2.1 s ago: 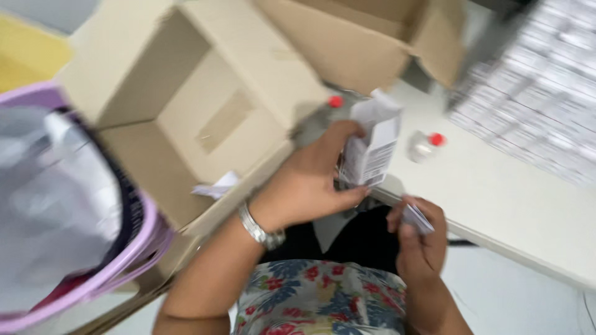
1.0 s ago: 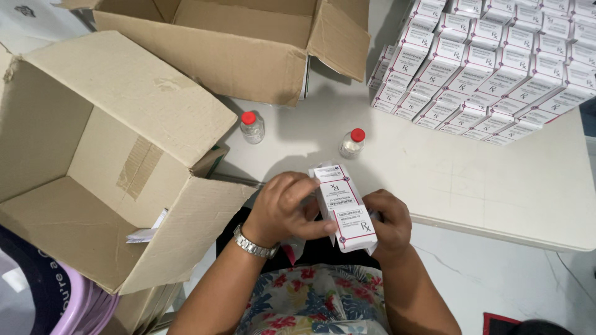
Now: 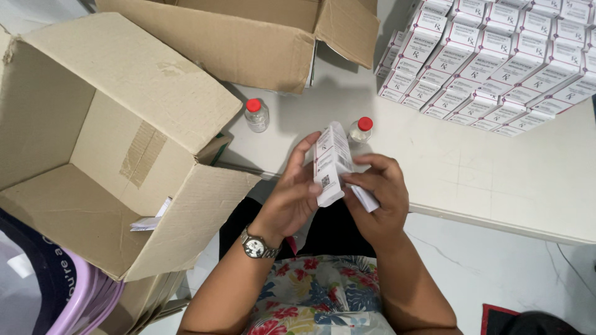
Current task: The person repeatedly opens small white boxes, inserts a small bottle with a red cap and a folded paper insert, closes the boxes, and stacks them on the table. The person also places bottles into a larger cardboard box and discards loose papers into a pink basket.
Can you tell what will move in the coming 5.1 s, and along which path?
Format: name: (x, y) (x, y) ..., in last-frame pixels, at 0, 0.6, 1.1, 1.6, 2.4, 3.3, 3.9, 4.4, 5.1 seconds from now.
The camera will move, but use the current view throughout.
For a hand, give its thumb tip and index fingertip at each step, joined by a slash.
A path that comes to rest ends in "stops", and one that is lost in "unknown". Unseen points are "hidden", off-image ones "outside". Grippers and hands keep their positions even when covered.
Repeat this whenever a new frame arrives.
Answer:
small white medicine carton: (332, 165) (329, 168) (348, 175) (351, 176) (347, 179) (334, 152) (334, 154) (326, 150) (327, 151)
red-capped glass vial: (360, 131) (360, 131) (360, 131) (360, 131) (360, 131) (360, 131) (360, 131) (360, 131) (338, 141)
folded paper insert: (364, 197) (358, 214) (376, 208) (376, 210) (371, 217) (391, 171) (378, 160) (431, 142) (366, 148)
left hand: (317, 185)/(316, 134) (324, 183)/(316, 136) (322, 180)/(337, 154) (323, 171)/(338, 156) (317, 167)/(337, 157) (329, 171)/(323, 153) (334, 169)/(322, 134) (341, 176)/(319, 130) (350, 172)/(313, 126)
right hand: (344, 188)/(349, 176) (338, 199)/(340, 185) (348, 194)/(349, 183) (352, 194)/(353, 181) (348, 204)/(348, 193) (346, 173)/(377, 155) (353, 151)/(365, 157) (398, 131)/(413, 135) (344, 147)/(358, 136)

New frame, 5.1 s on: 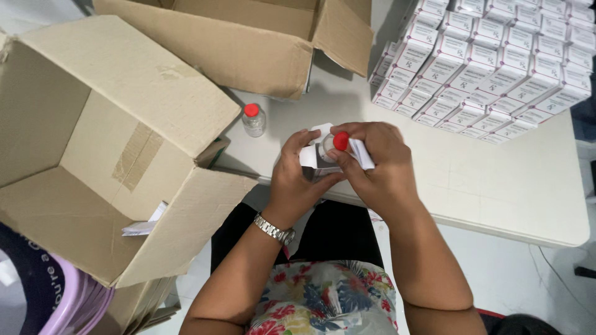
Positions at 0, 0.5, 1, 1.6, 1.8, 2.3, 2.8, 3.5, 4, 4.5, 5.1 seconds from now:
small white medicine carton: (322, 156) (321, 158) (328, 155) (323, 154) (325, 154) (326, 154) (327, 154) (333, 156) (335, 162) (330, 163) (325, 160)
red-capped glass vial: (333, 146) (332, 147) (328, 157) (330, 161) (332, 161) (333, 160) (335, 160) (333, 160) hidden hidden hidden
folded paper insert: (361, 154) (360, 152) (411, 144) (349, 134) (354, 140) (354, 140) (345, 147) (344, 159) hidden hidden hidden
left hand: (344, 177)/(309, 132) (342, 175)/(307, 133) (343, 178)/(319, 143) (345, 179)/(332, 150) (346, 178)/(330, 149) (347, 177)/(331, 148) (344, 176)/(334, 149) (345, 181)/(306, 147) (343, 181)/(329, 153) (342, 182)/(317, 148) (327, 182)/(318, 166)
right hand: (340, 153)/(353, 141) (329, 152)/(338, 140) (412, 149)/(393, 133) (350, 141)/(371, 118) (354, 140)/(373, 129) (350, 141)/(368, 136) (341, 154)/(349, 156) (368, 156)/(370, 136) (347, 159)/(340, 144) (336, 168)/(330, 160) (325, 174)/(325, 170)

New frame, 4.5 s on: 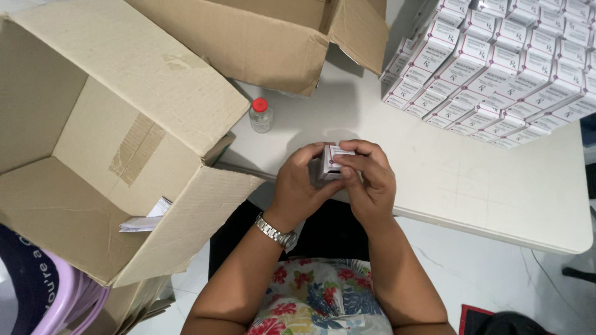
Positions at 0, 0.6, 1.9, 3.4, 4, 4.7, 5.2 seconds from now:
small white medicine carton: (336, 162) (331, 158) (542, 145) stops
red-capped glass vial: (261, 115) (261, 115) (261, 115) (357, 125) (359, 122) (359, 115) (359, 115)
folded paper insert: (140, 223) (140, 223) (140, 223) (140, 223) (140, 223) (140, 223) (157, 204)
left hand: (347, 182)/(323, 146) (331, 181)/(324, 165) (329, 177)/(325, 163) (239, 58)/(237, 50) (230, 48)/(220, 36) (102, 149)/(103, 131) (163, 191)/(162, 191)
right hand: (343, 168)/(337, 159) (330, 173)/(331, 169) (543, 165)/outside (327, 159)/(349, 129) (318, 168)/(327, 143) (327, 160)/(333, 164) (257, 216)/(257, 222)

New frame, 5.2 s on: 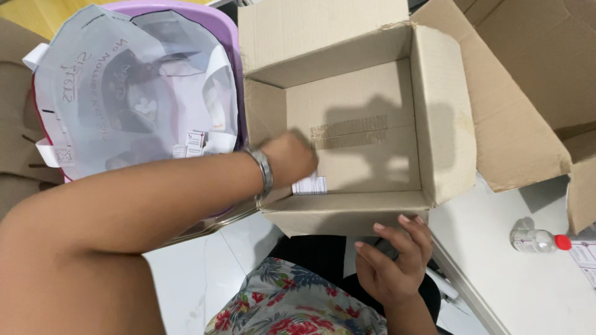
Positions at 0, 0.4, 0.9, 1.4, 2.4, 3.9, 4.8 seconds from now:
folded paper insert: (309, 177) (324, 97) (341, 178) (434, 247) (465, 295) (529, 278) (552, 298)
small white medicine carton: (192, 145) (192, 145) (192, 145) (192, 145) hidden (508, 272) (512, 267)
left hand: (298, 164)/(295, 163) (295, 96)/(305, 84) (322, 176)/(352, 152) (203, 159)/(180, 142) (302, 116)/(301, 83) (469, 250)/(504, 194) (487, 230)/(486, 171)
right hand: (362, 243)/(362, 249) (360, 184)/(367, 165) (367, 210)/(392, 185) (419, 234)/(426, 240) (438, 284)/(461, 277) (476, 243)/(485, 246) (490, 249)/(529, 259)

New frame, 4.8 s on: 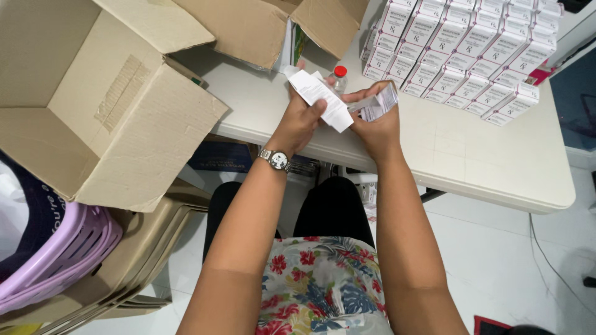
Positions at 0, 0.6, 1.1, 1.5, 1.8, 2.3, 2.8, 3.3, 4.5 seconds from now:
folded paper insert: (378, 104) (376, 108) (384, 106) (383, 107) (383, 106) (379, 106) (375, 101) (364, 102) (338, 129)
small white medicine carton: (319, 99) (328, 94) (321, 89) (323, 89) (325, 89) (325, 91) (330, 96) (337, 96) (333, 103)
left hand: (326, 97)/(305, 60) (336, 102)/(299, 59) (338, 104)/(289, 56) (337, 103)/(292, 57) (339, 104)/(294, 56) (342, 112)/(296, 55) (341, 110)/(325, 80) (347, 121)/(330, 83) (316, 106)/(328, 84)
right hand: (345, 110)/(369, 96) (341, 115)/(353, 102) (357, 112)/(364, 101) (352, 110)/(364, 98) (354, 108)/(367, 95) (347, 114)/(363, 97) (360, 102)/(359, 99) (356, 100)/(348, 100) (330, 123)/(326, 105)

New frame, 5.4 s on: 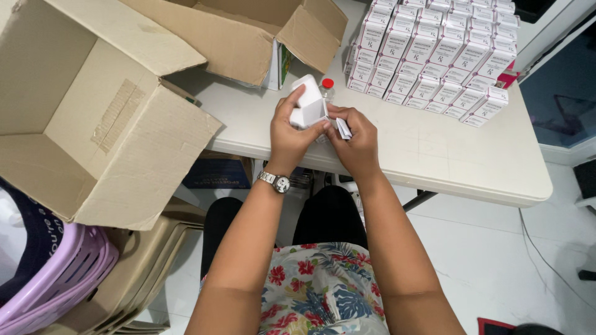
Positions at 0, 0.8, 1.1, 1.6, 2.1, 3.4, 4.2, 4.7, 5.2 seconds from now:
red-capped glass vial: (326, 89) (325, 89) (345, 83) (317, 105) hidden (323, 120) (323, 119) (322, 117) hidden
folded paper insert: (344, 128) (345, 85) (366, 74) (337, 96) (322, 114) (311, 118) (314, 117) (314, 117) hidden
small white medicine carton: (309, 105) (313, 109) (316, 110) (314, 115) (311, 108) (320, 112) (319, 111) (320, 110) (327, 111)
left hand: (325, 123)/(303, 87) (326, 125)/(307, 92) (328, 126)/(308, 89) (333, 129)/(313, 84) (330, 130)/(312, 83) (340, 129)/(315, 84) (339, 128)/(315, 85) (334, 125)/(311, 96) (334, 128)/(323, 113)
right hand: (322, 123)/(332, 112) (332, 92)/(336, 80) (345, 79)/(349, 65) (320, 102)/(322, 83) (326, 122)/(315, 106) (325, 109)/(334, 85) (333, 107)/(335, 100) (329, 116)/(332, 113) (348, 105)/(343, 98)

